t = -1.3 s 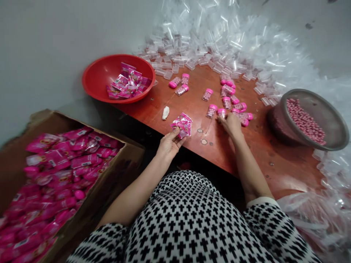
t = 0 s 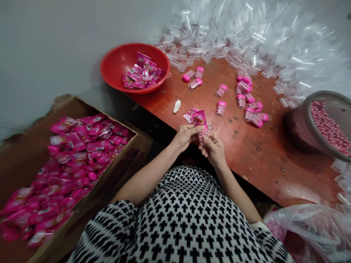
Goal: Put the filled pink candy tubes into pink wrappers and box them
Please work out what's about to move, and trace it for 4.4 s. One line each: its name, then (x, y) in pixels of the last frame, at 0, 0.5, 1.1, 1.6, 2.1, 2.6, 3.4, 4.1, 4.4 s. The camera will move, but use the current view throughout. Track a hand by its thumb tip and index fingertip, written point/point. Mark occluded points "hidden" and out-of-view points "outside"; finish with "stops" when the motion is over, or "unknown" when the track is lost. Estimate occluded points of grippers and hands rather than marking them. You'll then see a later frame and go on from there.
pink-capped candy tube: (202, 135) (201, 137) (197, 138) (201, 132) (201, 129) (176, 130) hidden hidden hidden
pink printed wrapper: (200, 120) (199, 122) (195, 123) (198, 118) (200, 123) (173, 125) hidden hidden hidden
pink printed wrapper: hidden hidden hidden hidden hidden (194, 119) (195, 120) (197, 128) (195, 131)
left hand: (206, 127)/(203, 132) (205, 130)/(202, 135) (202, 130)/(200, 135) (201, 125)/(199, 129) (204, 132)/(203, 136) (172, 132)/(175, 135) (195, 126)/(196, 123) (196, 129)/(198, 127) (196, 130)/(194, 132)
right hand: (203, 136)/(205, 139) (204, 134)/(205, 136) (210, 125)/(210, 124) (201, 138)/(202, 136) (203, 136)/(204, 137) (177, 136)/(185, 133) (204, 132)/(205, 136) (201, 126)/(203, 120) (209, 112)/(213, 114)

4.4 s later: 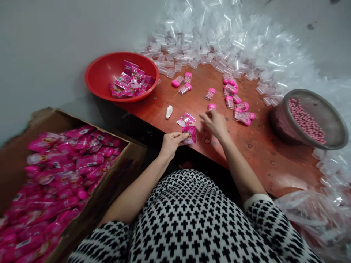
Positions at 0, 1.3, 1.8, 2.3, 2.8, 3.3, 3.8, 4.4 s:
pink-capped candy tube: (212, 110) (197, 139) (195, 142) (195, 144) (192, 137) (194, 135) stops
pink printed wrapper: (189, 134) (195, 125) (195, 129) (197, 133) (186, 124) (190, 124) (189, 123) (193, 127)
left hand: (190, 133)/(188, 136) (199, 129)/(197, 134) (200, 135)/(197, 141) (201, 136)/(198, 142) (192, 127)/(191, 132) (198, 131)/(196, 135) (196, 129)/(194, 134) (200, 138)/(199, 144)
right hand: (201, 115)/(204, 117) (195, 143)/(196, 142) (200, 136)/(200, 138) (202, 120)/(203, 126) (192, 143)/(194, 142) (195, 142)/(195, 142) (193, 142)/(195, 142) (195, 145)/(202, 138)

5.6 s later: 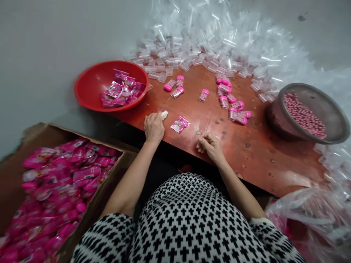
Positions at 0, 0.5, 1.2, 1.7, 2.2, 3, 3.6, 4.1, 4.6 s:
pink-capped candy tube: (233, 115) (233, 115) (233, 115) (224, 116) (213, 127) (212, 132) (197, 151) (188, 161) (192, 166)
pink printed wrapper: (180, 124) (181, 124) (193, 135) (189, 134) (180, 136) (174, 134) (175, 130) (202, 141) (198, 140)
left hand: (162, 119)/(164, 112) (179, 130)/(181, 128) (195, 139)/(193, 140) (191, 136)/(188, 136) (180, 138)/(180, 141) (173, 133)/(174, 137) (175, 126)/(178, 129) (206, 140)/(202, 145) (200, 140)/(198, 144)
right hand: (198, 138)/(200, 142) (197, 139)/(199, 142) (195, 134)/(197, 128) (227, 125)/(225, 120) (186, 131)/(186, 126) (212, 133)/(211, 132) (199, 150)/(195, 148) (192, 160)/(186, 156) (193, 157)/(186, 160)

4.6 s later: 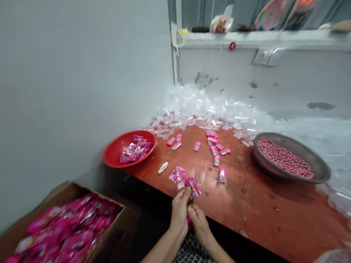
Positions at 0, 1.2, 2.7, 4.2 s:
pink-capped candy tube: (189, 218) (190, 194) (188, 190) (186, 192)
pink printed wrapper: (192, 188) (179, 179) (183, 175) (182, 182)
left hand: (193, 187)/(193, 192) (179, 178)/(180, 182) (185, 181)/(187, 182) (188, 188)/(189, 192)
right hand: (189, 207)/(184, 212) (192, 196)/(192, 191) (189, 192)/(190, 188) (192, 196)/(192, 190)

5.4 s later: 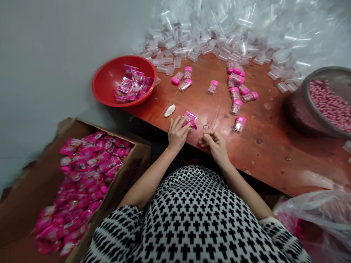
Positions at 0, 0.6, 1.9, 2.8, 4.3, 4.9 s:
pink-capped candy tube: (239, 124) (239, 124) (205, 139) (207, 135) (197, 138) hidden
pink printed wrapper: (190, 121) (200, 130) (198, 125) (204, 121) (193, 130) hidden
left hand: (191, 129)/(193, 125) (203, 136)/(201, 137) (202, 126)/(200, 131) (212, 131)/(209, 136) (197, 137)/(198, 142) (131, 139)/(142, 130)
right hand: (205, 133)/(205, 134) (207, 128)/(209, 124) (205, 140)/(208, 140) (207, 139)/(210, 139) (199, 142)/(204, 140) (189, 138)/(193, 140)

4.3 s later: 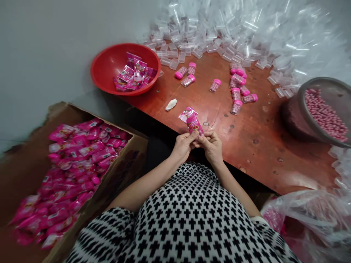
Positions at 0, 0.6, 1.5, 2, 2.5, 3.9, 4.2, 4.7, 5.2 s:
pink-capped candy tube: (236, 107) (236, 107) (236, 107) (236, 107) (236, 107) (202, 131) stops
pink printed wrapper: hidden (188, 115) (188, 115) (193, 119) hidden (199, 116) (202, 117) stops
left hand: (199, 131)/(198, 137) (131, 127)/(143, 120) (189, 118)/(190, 114) (191, 123)/(192, 118) unknown
right hand: (200, 137)/(204, 136) (191, 132)/(193, 135) (198, 128)/(199, 132) (196, 119)/(200, 115) (211, 112)/(213, 112) (202, 133)/(201, 139) (203, 133)/(201, 138) (204, 132)/(200, 137) (201, 131)/(198, 137)

